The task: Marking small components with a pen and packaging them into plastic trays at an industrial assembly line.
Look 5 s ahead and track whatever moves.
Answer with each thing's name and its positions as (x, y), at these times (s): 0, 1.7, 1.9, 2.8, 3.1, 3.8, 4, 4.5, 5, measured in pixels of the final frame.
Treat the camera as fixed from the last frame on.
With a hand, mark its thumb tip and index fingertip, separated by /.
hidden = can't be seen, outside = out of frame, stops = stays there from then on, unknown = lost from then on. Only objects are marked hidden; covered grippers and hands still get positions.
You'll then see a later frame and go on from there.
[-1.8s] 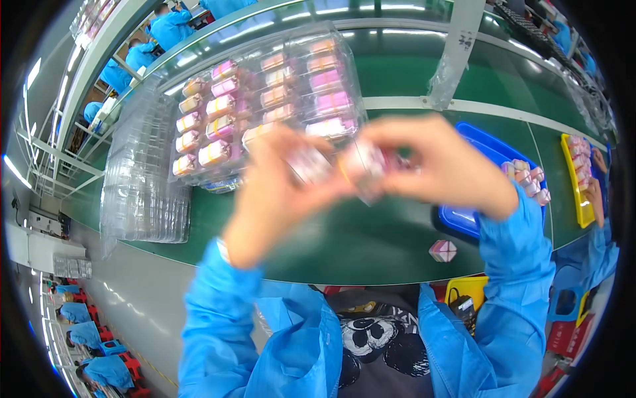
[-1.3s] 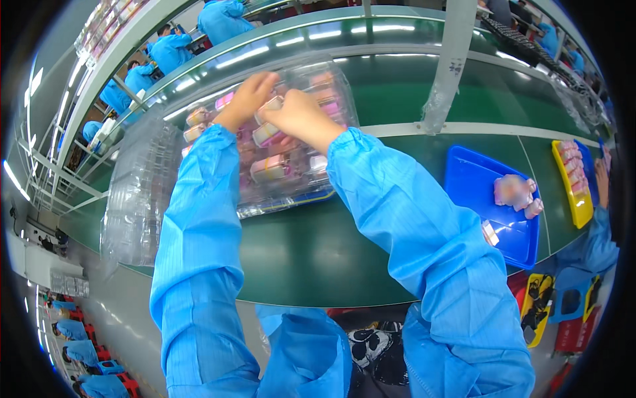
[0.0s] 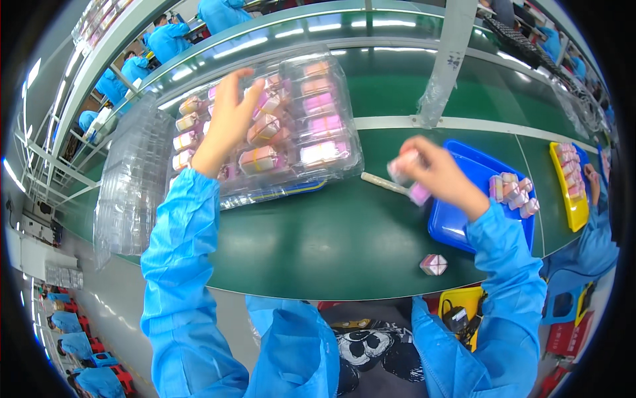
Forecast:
pink and white banded bundle: hidden (496, 188) (496, 188) (496, 188) (496, 188) (496, 188) (496, 188) (496, 188) (463, 190)
white and tan banded bundle: (482, 231) (482, 231) (482, 231) (482, 231) (485, 237) (356, 213) (319, 210) (328, 211) (330, 210)
bunch of four banded bundles: (518, 195) (518, 195) (518, 195) (518, 195) (517, 187) (462, 214) (382, 219) (380, 210) (380, 210)
white and peach banded bundle: (433, 265) (428, 264) (389, 112) (313, 92) stops
pink and tan banded bundle: (405, 169) (310, 116) stops
left hand: (263, 85)/(254, 72) (338, 165)/(333, 127) (304, 144)/(285, 111) (429, 250)/(436, 222) (480, 253)/(493, 231) (363, 222)/(354, 203) (329, 216)/(315, 201) (348, 232)/(324, 195) (349, 227)/(327, 198)
right hand: (400, 167)/(399, 153) (430, 278)/(419, 259) (378, 134)/(371, 104) (536, 197)/(544, 180) (503, 200)/(515, 173) (443, 231)/(457, 205) (374, 237)/(379, 210) (459, 173)/(475, 152) (466, 195)/(472, 188)

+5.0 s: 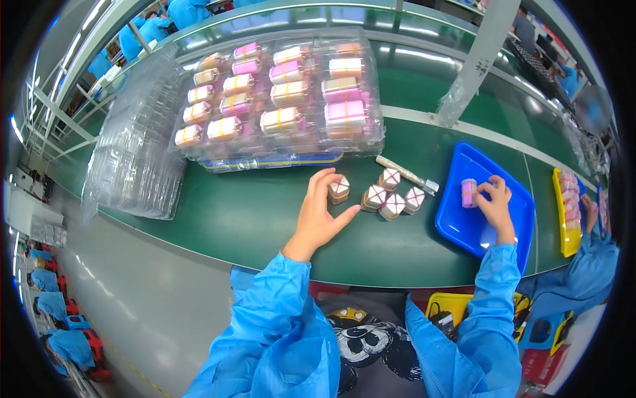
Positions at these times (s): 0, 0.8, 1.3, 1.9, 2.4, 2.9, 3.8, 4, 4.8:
metal-headed tool with pale wrapped handle: (407, 175) (407, 175) (407, 175) (407, 175) (407, 175) (407, 175) (407, 175) (408, 172) (389, 232)
pink and white banded bundle: (469, 193) (441, 221) (324, 234) (344, 236) (335, 230) (334, 231) (350, 243) (350, 244) (348, 252)
pink and tan banded bundle: hidden (459, 203) (374, 234) (371, 237) (377, 240) (381, 240) (387, 240) (387, 240) hidden
left hand: (355, 210)/(338, 176) (400, 255)/(422, 238) (340, 239)/(326, 219) (352, 248)/(346, 226) (343, 238)/(331, 219) (345, 240)/(333, 220) (355, 256)/(348, 231) (356, 255)/(349, 231) (363, 261)/(353, 241)
right hand: (471, 199)/(476, 194) (438, 237)/(444, 216) (365, 256)/(370, 223) (370, 248)/(371, 224) (372, 257)/(367, 230) (375, 251)/(380, 222) (436, 176)/(431, 163) (428, 188)/(418, 173) (345, 232)/(358, 243)

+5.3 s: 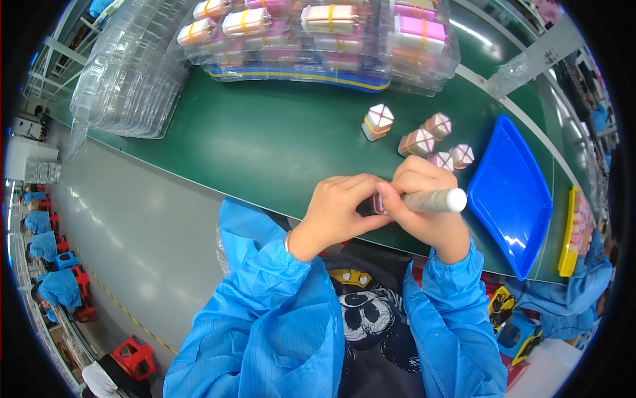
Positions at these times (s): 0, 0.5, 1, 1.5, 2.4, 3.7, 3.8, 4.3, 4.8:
metal-headed tool with pale wrapped handle: (422, 201) (418, 196) (413, 196) (428, 197) (500, 228) (399, 208) (390, 210) (386, 207) (386, 208)
pink and white banded bundle: (379, 203) (377, 203) (376, 205) (377, 204) (326, 177) (358, 213) (356, 214) hidden hidden
left hand: (387, 212)/(383, 193) (384, 213)/(381, 192) (382, 217)/(378, 195) (388, 213)/(382, 191) (283, 148)/(341, 150) (367, 224)/(371, 191) (368, 226)/(372, 191) (367, 227)/(370, 201) (366, 226)/(369, 203)
right hand: (377, 191)/(393, 197) (379, 189)/(396, 196) (378, 189)/(393, 194) (384, 193)/(400, 194) (492, 205)/(484, 199) (352, 206)/(377, 220) (345, 209)/(372, 221) (341, 201)/(373, 214) (341, 199)/(368, 215)

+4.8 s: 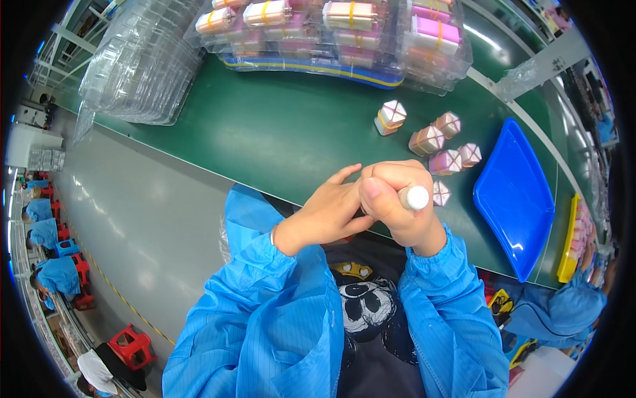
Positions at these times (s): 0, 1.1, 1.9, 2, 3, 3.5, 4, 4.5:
metal-headed tool with pale wrapped handle: (397, 199) (437, 220) (444, 207) (444, 207) (423, 213) (466, 230) (402, 209) (382, 207)
pink and white banded bundle: hidden (350, 184) (332, 161) (331, 159) (295, 146) (331, 190) (340, 204) (339, 202)
pink and tan banded bundle: (438, 194) hidden (430, 192) (430, 192) (404, 201) (414, 197) hidden hidden
left hand: (374, 219)/(379, 196) (311, 148)/(381, 158) (318, 134)/(332, 140) (317, 136)/(327, 138) (302, 128)/(292, 134) (347, 192)/(330, 172) (354, 209)/(352, 190) (358, 202)/(346, 190)
right hand: (356, 187)/(380, 205) (415, 199)/(404, 199) (427, 203)/(436, 175) (427, 203)/(436, 176) (400, 214)/(407, 190) (493, 214)/(462, 203) (422, 194)/(397, 198) (357, 183)/(363, 207)

